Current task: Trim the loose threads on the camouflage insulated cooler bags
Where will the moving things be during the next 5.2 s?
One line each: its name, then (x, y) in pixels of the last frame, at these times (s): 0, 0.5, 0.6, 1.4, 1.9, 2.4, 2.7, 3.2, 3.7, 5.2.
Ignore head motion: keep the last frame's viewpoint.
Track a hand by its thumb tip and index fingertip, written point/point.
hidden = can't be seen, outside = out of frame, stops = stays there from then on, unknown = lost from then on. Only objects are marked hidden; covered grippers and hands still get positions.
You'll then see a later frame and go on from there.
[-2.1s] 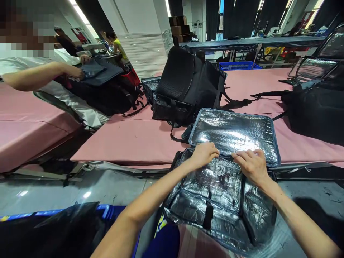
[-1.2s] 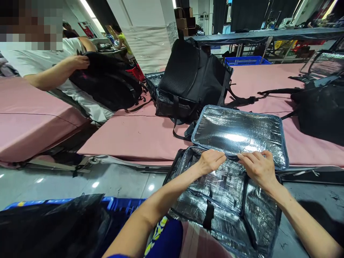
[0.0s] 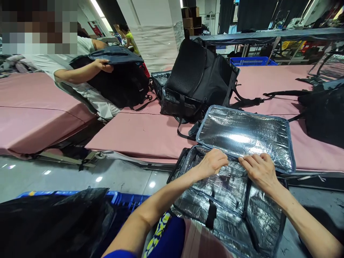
small black thread snips: (238, 160) (238, 160) (235, 158) (236, 157) (241, 161) (242, 163) (237, 160) (233, 159) (234, 159) (277, 168)
left hand: (224, 165)/(225, 169) (224, 159)/(220, 160) (224, 159)/(221, 159) (225, 158)/(223, 158) (225, 164)/(227, 166) (224, 162)/(224, 160) (214, 160)/(219, 158) (220, 156)/(219, 156) (218, 156)/(218, 157) (248, 167)/(246, 169)
right hand: (244, 160)/(240, 159) (244, 160)/(239, 156) (243, 158)/(237, 156) (245, 158)/(238, 155) (251, 163)/(241, 161) (245, 162)/(242, 159) (237, 161)/(236, 159) (234, 162)/(233, 159) (234, 162)/(233, 160) (278, 174)/(272, 172)

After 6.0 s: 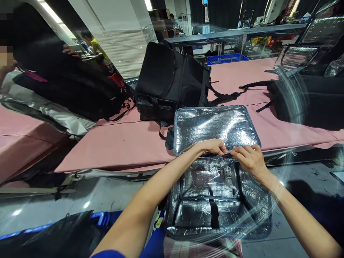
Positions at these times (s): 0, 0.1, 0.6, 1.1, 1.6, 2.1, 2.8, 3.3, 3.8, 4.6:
small black thread snips: (231, 152) (229, 152) (225, 151) (223, 151) (236, 153) (234, 155) (240, 156) (240, 159) (240, 161) (242, 169)
left hand: (222, 156)/(224, 158) (221, 155)/(224, 158) (213, 152)/(217, 153) (214, 153)/(217, 154) (223, 160)/(219, 158) (225, 159)/(223, 159) (223, 155)/(221, 155) (221, 162)/(221, 162) (222, 157)/(221, 159) (218, 156)/(220, 159)
right hand: (237, 154)/(230, 152) (236, 153)/(228, 152) (230, 151)/(226, 151) (226, 151)/(225, 152) (243, 156)/(238, 153) (241, 157)/(234, 155) (244, 160)/(240, 156) (231, 157)/(233, 165) (232, 160)/(232, 165) (238, 165)/(238, 165)

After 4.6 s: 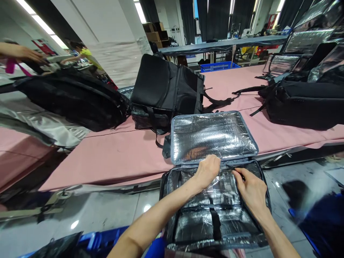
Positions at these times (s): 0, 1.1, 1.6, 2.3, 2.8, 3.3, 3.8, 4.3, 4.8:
open foil-lined cooler bag: (216, 178) (218, 180) (219, 178) (216, 180) (208, 190) (205, 177) stops
small black thread snips: (240, 175) (224, 168) (224, 168) (220, 159) (222, 161) (213, 149) (199, 146) (194, 145) (195, 145)
left hand: (216, 163)/(217, 166) (210, 168)/(209, 169) (185, 165)/(185, 167) (172, 181)/(178, 170) (160, 163)/(165, 157) (187, 147)/(188, 147) stops
right hand: (236, 171)/(236, 170) (217, 168)/(222, 176) (217, 169)/(223, 177) (222, 161)/(215, 158) (214, 167)/(216, 166) (206, 153)/(214, 156) (200, 148)/(199, 143) (197, 142)/(195, 144) (197, 145)/(198, 147)

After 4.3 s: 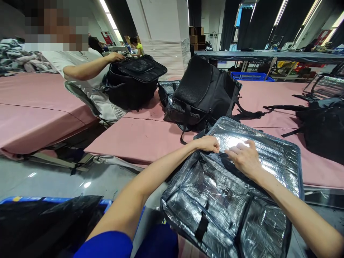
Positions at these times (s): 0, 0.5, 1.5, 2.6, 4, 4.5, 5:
small black thread snips: (226, 153) (227, 154) (252, 167) (249, 168) (257, 174) stops
left hand: (217, 152)/(216, 154) (217, 152)/(216, 154) (234, 162)/(232, 163) (233, 163)/(231, 164) (234, 163)/(232, 164) (245, 170)/(242, 168) (246, 172)/(242, 172)
right hand: (231, 152)/(227, 153) (230, 154)/(229, 156) (251, 170)/(252, 165) (252, 169)/(252, 169) (261, 176)/(259, 173) stops

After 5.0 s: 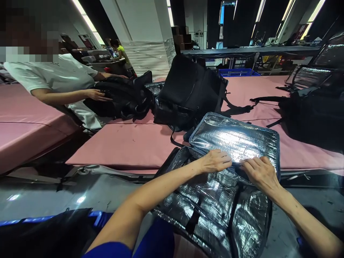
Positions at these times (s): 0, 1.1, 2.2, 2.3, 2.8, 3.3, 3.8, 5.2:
small black thread snips: (239, 165) (233, 174) (232, 163) (232, 164) (232, 166) (232, 164) (232, 164) (240, 171)
left hand: (229, 163)/(226, 164) (220, 159)/(217, 170) stops
right hand: (242, 164)/(242, 163) (240, 175)/(234, 175) (238, 162)/(235, 161) (238, 162)/(235, 161) (237, 165)/(235, 165) (238, 164)/(235, 163) (236, 164)/(234, 164) (246, 174)/(242, 172)

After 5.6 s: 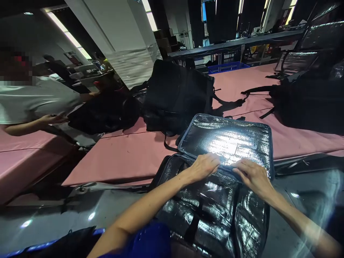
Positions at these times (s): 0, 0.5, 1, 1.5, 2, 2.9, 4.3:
open foil-lined cooler bag: (217, 183) (217, 184) (214, 182) (214, 180) (214, 179) (215, 177) (212, 172)
small black thread snips: (233, 168) (239, 159) (223, 161) (215, 167) (212, 166) (201, 155) hidden
left hand: (218, 165)/(218, 166) (217, 167)/(219, 168) (211, 166)/(214, 164) (187, 168)/(193, 164) (183, 148)/(177, 152) (182, 150)/(178, 149) (180, 142)/(177, 144)
right hand: (235, 168)/(232, 167) (231, 164)/(231, 160) (218, 165)/(219, 158) (225, 167)/(214, 166) (216, 163)/(214, 163) (206, 153)/(202, 152) unknown

